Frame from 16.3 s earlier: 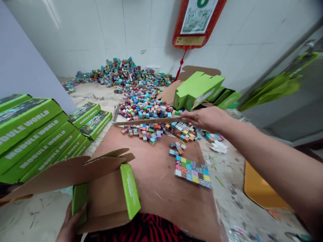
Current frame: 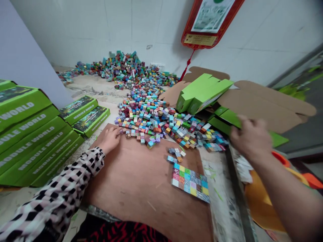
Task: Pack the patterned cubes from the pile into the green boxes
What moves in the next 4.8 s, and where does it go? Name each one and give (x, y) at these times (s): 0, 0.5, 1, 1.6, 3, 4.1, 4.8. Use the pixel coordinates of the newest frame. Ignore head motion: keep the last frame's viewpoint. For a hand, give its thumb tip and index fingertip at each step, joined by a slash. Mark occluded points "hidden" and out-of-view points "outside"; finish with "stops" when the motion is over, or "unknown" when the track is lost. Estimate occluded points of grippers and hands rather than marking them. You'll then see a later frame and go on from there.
pale pink and blue cube cluster: hidden hidden hidden (133, 162) (130, 166) (131, 168) (129, 169)
left hand: (119, 136)/(123, 129) (128, 140)/(131, 127) (137, 143)/(137, 132) (133, 174)/(134, 155) (130, 175)/(127, 156) (124, 171)/(126, 158) (118, 165)/(122, 164)

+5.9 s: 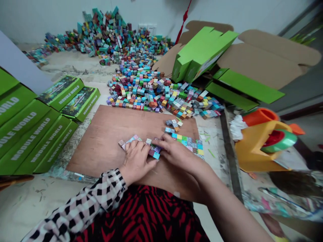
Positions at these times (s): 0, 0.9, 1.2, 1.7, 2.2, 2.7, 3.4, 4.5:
purple patterned cube: hidden hidden (163, 165) (151, 175) (141, 168) (143, 170) (131, 173) (131, 173)
purple patterned cube: hidden (163, 144) (168, 162) (168, 168) hidden hidden (168, 163) (168, 163)
yellow cube: hidden hidden hidden hidden hidden (150, 159) (139, 177) (136, 172)
turquoise cube: (156, 155) (154, 156) (154, 156) (154, 156) (154, 157) (156, 158) (145, 175) (143, 173)
maroon cube: hidden hidden hidden hidden hidden (155, 152) (144, 169) (143, 167)
left hand: (155, 160)/(150, 151) (153, 161)/(151, 147) (156, 172)/(156, 161) (148, 181)/(155, 171) (144, 172)/(145, 158) (143, 177)/(142, 162) (133, 180)/(134, 162) (133, 176)/(138, 165)
right hand: (161, 150)/(149, 143) (164, 150)/(163, 144) (170, 166)/(167, 162) (168, 170)/(168, 171) (156, 160)/(148, 146) (154, 160)/(151, 148) (146, 179)/(147, 168) (145, 176)/(143, 170)

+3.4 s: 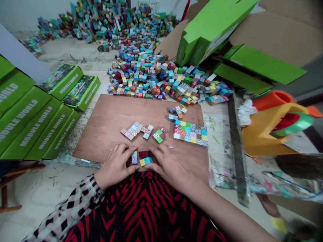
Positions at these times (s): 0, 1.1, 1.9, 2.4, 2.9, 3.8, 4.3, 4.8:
purple patterned cube: (171, 147) (171, 147) (171, 147) (152, 155) (140, 150) stops
yellow cube: (142, 162) (139, 157) (139, 157) (137, 158) (136, 157) stops
turquoise cube: (148, 160) (146, 158) (179, 160) (178, 159) (178, 158) (145, 154) (142, 153) (142, 153)
maroon cube: (147, 154) (146, 153) (179, 154) (180, 154) (180, 153) (157, 156) (145, 158) (150, 158)
left hand: (136, 165)/(137, 149) (136, 161)/(141, 151) (138, 160)/(140, 147) (136, 160)/(140, 150) (136, 160)/(139, 148) (138, 159)/(138, 146) (139, 159)/(138, 147) (139, 155)/(139, 147)
right hand: (149, 163)/(150, 154) (148, 161)/(146, 156) (179, 161)/(174, 147) (152, 155)/(152, 155) (145, 153)/(138, 147) (148, 159)/(148, 156) (145, 161)/(144, 158) (152, 161)/(149, 160)

